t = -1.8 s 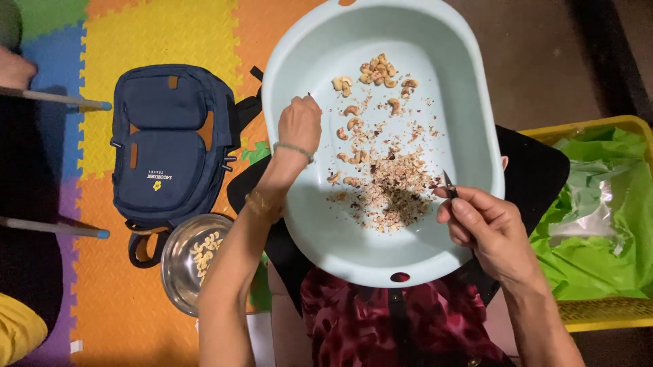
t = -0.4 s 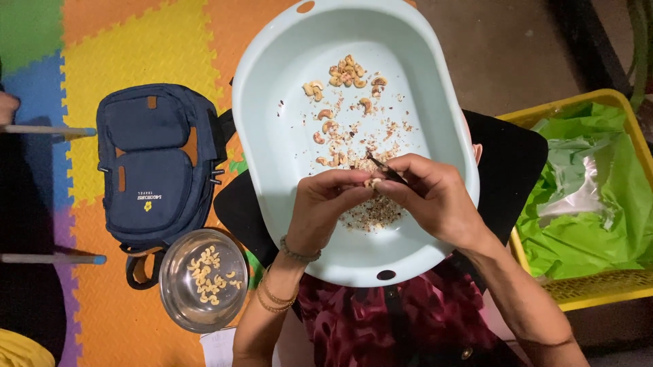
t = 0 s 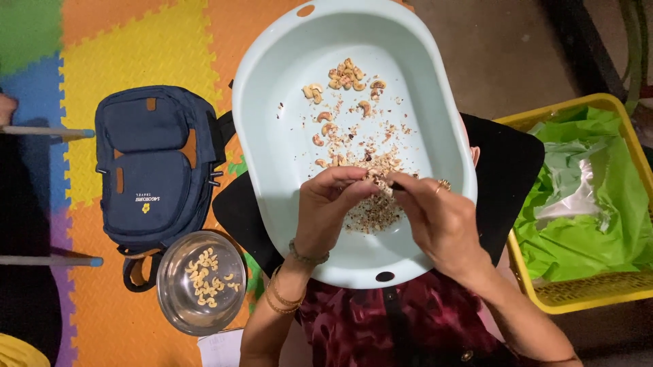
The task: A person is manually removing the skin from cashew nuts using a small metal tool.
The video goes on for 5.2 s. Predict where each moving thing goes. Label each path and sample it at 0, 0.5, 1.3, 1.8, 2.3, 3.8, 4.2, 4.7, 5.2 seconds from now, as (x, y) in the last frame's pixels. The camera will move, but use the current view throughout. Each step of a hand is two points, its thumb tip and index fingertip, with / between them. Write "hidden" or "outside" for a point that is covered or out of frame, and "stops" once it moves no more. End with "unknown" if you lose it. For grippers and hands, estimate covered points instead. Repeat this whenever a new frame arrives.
small black-handled knife: (394, 186) (389, 187) (408, 179) (409, 178) (400, 193) (398, 193) (400, 191) (401, 192) (400, 196)
right hand: (400, 191)/(390, 177) (393, 190)/(388, 189) (392, 184)/(389, 173) (392, 184)/(390, 175) (405, 199)/(394, 188) (401, 192)/(404, 192) (409, 188)/(402, 184) (406, 197)/(397, 187) (403, 203)/(393, 193)

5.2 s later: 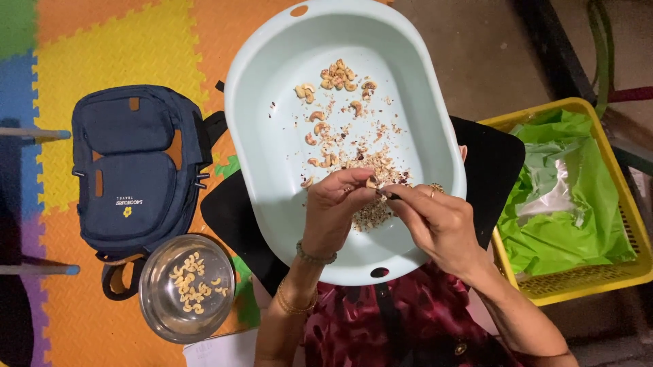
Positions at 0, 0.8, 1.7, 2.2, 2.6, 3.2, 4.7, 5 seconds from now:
small black-handled knife: (392, 195) (388, 192) (391, 191) (390, 194) (386, 193) (395, 178) (395, 187) (401, 186)
left hand: (372, 193)/(370, 174) (363, 193)/(367, 177) (370, 194)/(363, 177) (372, 200)/(366, 179) (368, 200)/(361, 181) (361, 196)/(359, 177) (283, 214)/(284, 208) (196, 271)/(190, 269)
right hand: (394, 201)/(385, 192) (395, 190)/(389, 185) (397, 190)/(393, 183) (398, 200)/(388, 189) (392, 196)/(388, 185) (399, 185)/(393, 176) (399, 195)/(392, 187) (401, 196)/(397, 182)

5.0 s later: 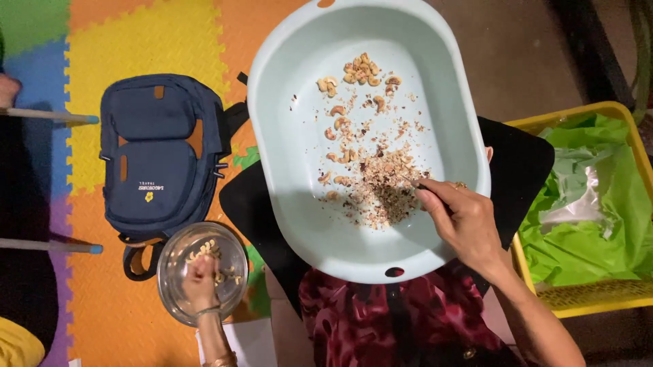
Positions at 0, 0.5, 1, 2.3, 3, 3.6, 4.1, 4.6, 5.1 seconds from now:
small black-handled knife: (421, 186) (423, 186) (430, 185) (403, 193) (417, 192) (412, 190) (421, 183) (410, 189) (411, 194)
cashew nut: hidden hidden hidden (383, 179) (397, 182) (397, 180) (395, 177) (397, 180) (395, 183)
left hand: (210, 257)/(205, 255) (300, 114)/(298, 107) (327, 88)/(326, 83) (375, 195)/(384, 170) (391, 199)/(397, 171) (395, 198)/(397, 169) (399, 196)/(397, 165) (403, 198)/(399, 171) (398, 199)/(399, 172)
right hand: (421, 196)/(417, 182) (425, 195)/(417, 185) (434, 195)/(427, 185) (411, 201)/(399, 192) (422, 194)/(418, 186) (418, 193)/(414, 183) (424, 189)/(417, 179) (416, 192)/(410, 179) (417, 198)/(406, 186)

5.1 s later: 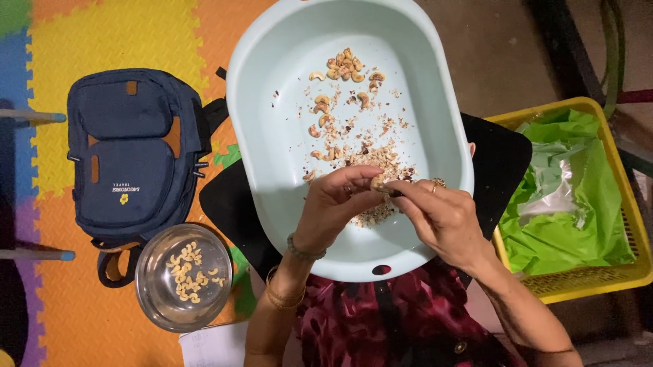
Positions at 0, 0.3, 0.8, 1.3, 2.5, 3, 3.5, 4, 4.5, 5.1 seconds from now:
small black-handled knife: (394, 193) (392, 191) (400, 189) (398, 186) (407, 187) (398, 185) (394, 187) (390, 185) (399, 182) (393, 189)
left hand: (381, 198)/(381, 171) (375, 194)/(376, 172) (374, 192)/(378, 171) (374, 189)/(379, 168) (373, 190)/(380, 170) (378, 197)/(374, 171) (379, 196)/(374, 172) (380, 195)/(374, 170) (358, 178)/(372, 167) (364, 189)/(369, 168)
right hand: (400, 197)/(389, 185) (398, 192)/(392, 182) (410, 194)/(395, 185) (408, 191)/(396, 180) (420, 192)/(396, 194) (405, 191)/(396, 176) (403, 187)/(394, 179) (401, 184)/(392, 179) (407, 189)/(395, 177) (400, 196)/(388, 183)

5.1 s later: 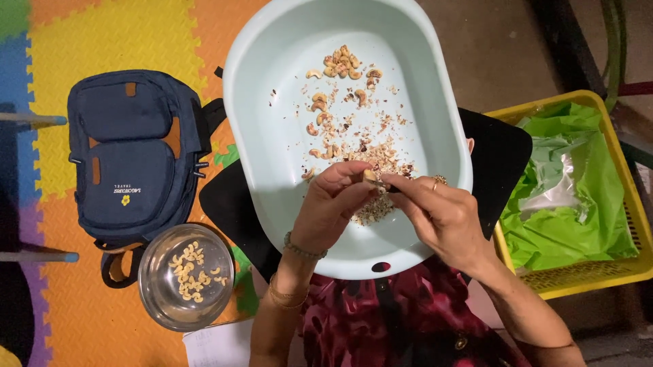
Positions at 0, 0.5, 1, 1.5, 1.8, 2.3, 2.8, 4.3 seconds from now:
small black-handled knife: (391, 188) (394, 190) (390, 191) (399, 180) (401, 176) (429, 166) (424, 169) (391, 183)
cashew nut: (369, 176) (366, 179) (371, 180) (376, 180) (382, 185) (373, 182) (366, 181) (376, 175)
left hand: (362, 188)/(368, 167) (373, 194)/(369, 163) (373, 193)/(372, 163) (359, 178)/(377, 165) (360, 176)/(382, 177) (370, 186)/(382, 172) (372, 179)/(364, 178) (380, 192)/(371, 172)
right hand: (398, 195)/(385, 182) (404, 197)/(391, 184) (400, 195)/(390, 184) (402, 186)/(390, 173) (405, 181)/(393, 168) (422, 173)/(419, 156) (422, 179)/(418, 163) (393, 184)/(393, 189)

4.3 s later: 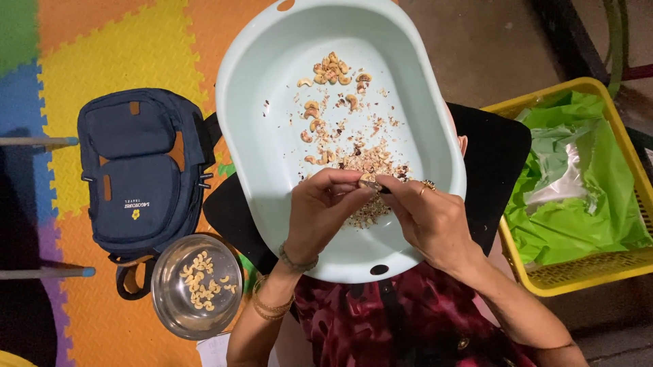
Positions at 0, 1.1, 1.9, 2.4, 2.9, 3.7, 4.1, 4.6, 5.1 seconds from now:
small black-handled knife: (382, 188) (409, 181) (404, 184) (406, 185) (415, 173) (408, 156) (413, 166) (394, 182) (390, 186)
left hand: (372, 197)/(362, 177) (226, 224)/(225, 206) (265, 134)/(268, 118) (342, 86)/(346, 79) (355, 115)/(355, 109) (381, 185)/(387, 160) (379, 187)/(382, 164) (370, 188)/(374, 162) (371, 191)/(370, 167)
right hand: (383, 189)/(384, 194) (416, 188)/(404, 173) (410, 192)/(399, 183) (415, 196)/(404, 184) (417, 185)/(408, 168) (391, 175)/(390, 166) (399, 174)/(391, 166) (400, 186)/(392, 176) (394, 189)/(385, 183)

